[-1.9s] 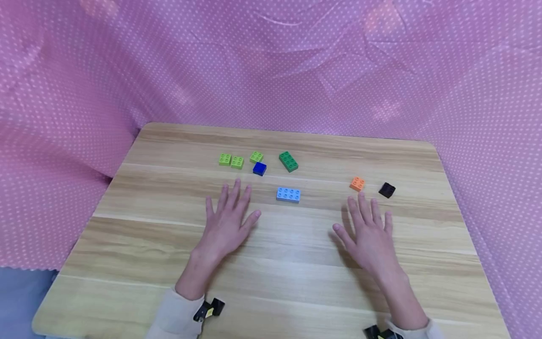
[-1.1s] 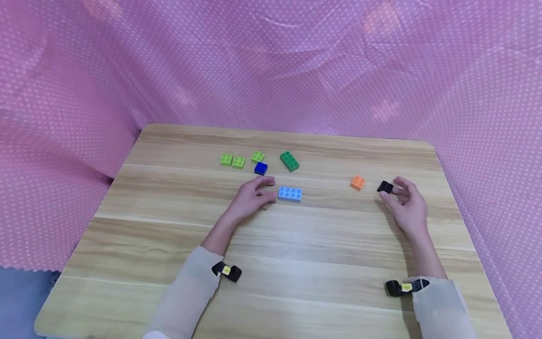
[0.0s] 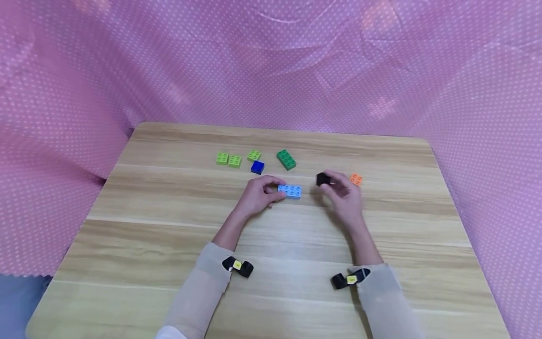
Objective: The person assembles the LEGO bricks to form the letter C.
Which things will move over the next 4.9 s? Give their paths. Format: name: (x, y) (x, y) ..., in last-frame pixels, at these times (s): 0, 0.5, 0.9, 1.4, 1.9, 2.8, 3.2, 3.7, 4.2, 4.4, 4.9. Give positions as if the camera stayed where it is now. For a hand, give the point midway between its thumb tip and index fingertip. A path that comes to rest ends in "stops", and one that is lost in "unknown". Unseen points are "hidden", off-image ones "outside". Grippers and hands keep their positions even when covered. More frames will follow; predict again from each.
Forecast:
black 2x2 brick: (323, 179) (302, 189) stops
dark blue 2x2 brick: (257, 168) (257, 168) (257, 168) (257, 168) (257, 168) (261, 172) (265, 179) (277, 187) stops
left hand: (281, 189) (281, 189) (282, 190) (282, 190) (282, 190) (258, 175) (267, 180) (279, 187) stops
right hand: (322, 180) (296, 190) stops

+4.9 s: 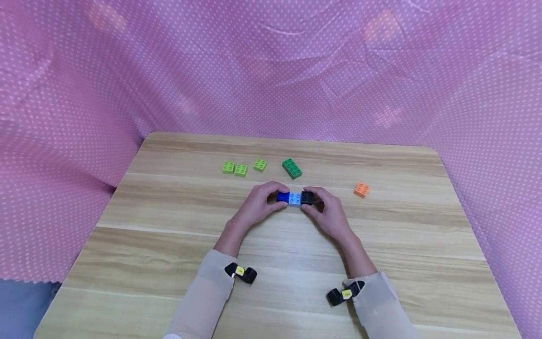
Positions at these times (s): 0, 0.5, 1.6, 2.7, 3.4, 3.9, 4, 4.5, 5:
lime green 2x2 brick: (229, 168) (229, 168) (224, 162) (283, 189) stops
left hand: (285, 197) (267, 179) (222, 163) (279, 189) (280, 187) (281, 189) stops

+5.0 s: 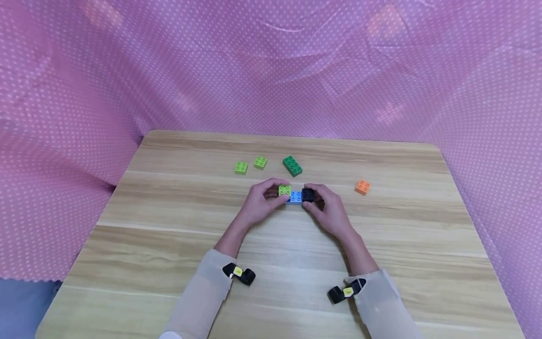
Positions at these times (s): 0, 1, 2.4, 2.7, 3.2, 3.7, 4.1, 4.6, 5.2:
lime green 2x2 brick: (241, 168) (242, 170) (285, 187) (284, 187) (285, 190) stops
left hand: (285, 190) (240, 168) (280, 187) (280, 187) (283, 188) (283, 189) (284, 188) (260, 164) (256, 161)

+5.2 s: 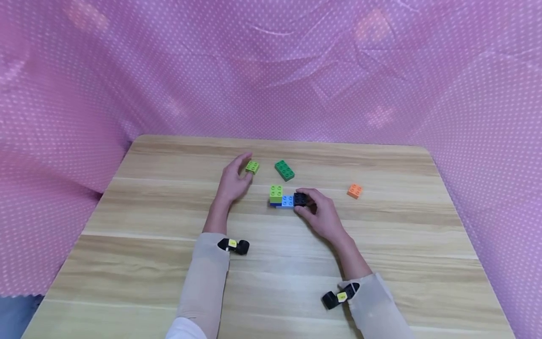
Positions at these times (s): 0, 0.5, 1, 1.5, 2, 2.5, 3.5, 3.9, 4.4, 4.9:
lime green 2x2 brick: (252, 167) (254, 165) (269, 179) (274, 189) stops
left hand: (248, 164) (253, 165) (266, 176) (271, 187) (271, 182) (275, 181) (276, 182) (277, 182) (266, 170) (277, 165)

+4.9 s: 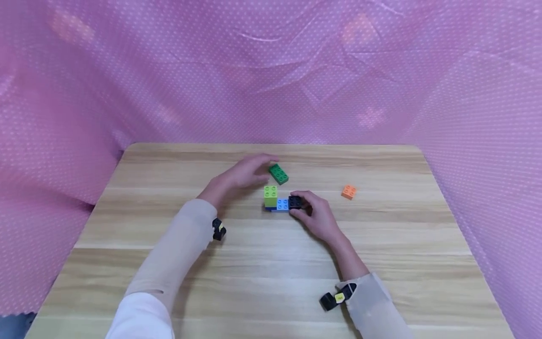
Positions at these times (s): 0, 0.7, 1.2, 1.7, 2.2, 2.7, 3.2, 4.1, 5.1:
dark green 2x4 brick: (279, 173) (273, 175) (279, 177) (284, 187) stops
orange 2x2 brick: (349, 192) (349, 192) (349, 192) (349, 192) (349, 192) (349, 192) (349, 192) (349, 192) (322, 190)
left hand: (270, 169) (268, 172) (271, 177) (276, 187) stops
right hand: (287, 202) (288, 203) (289, 203) (288, 204) (288, 203) (288, 202) (289, 202) (352, 183) (316, 190)

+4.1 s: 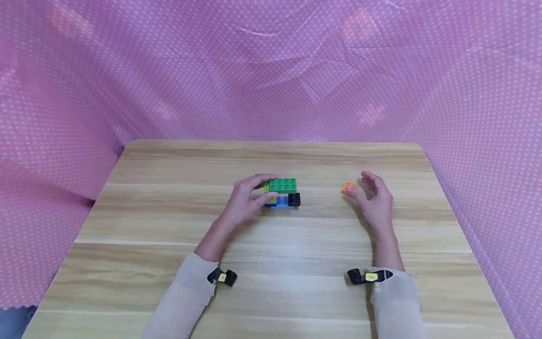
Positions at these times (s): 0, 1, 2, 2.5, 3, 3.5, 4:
dark green 2x4 brick: (283, 186) (282, 185) (282, 185) (282, 185) (283, 185) (285, 186) (285, 174)
orange 2x2 brick: (348, 188) (321, 187) (298, 188) (298, 186) (299, 187) (301, 188) (297, 183)
right hand: (351, 180) (315, 187) (288, 186) (288, 182) (289, 183) (290, 184) (291, 189)

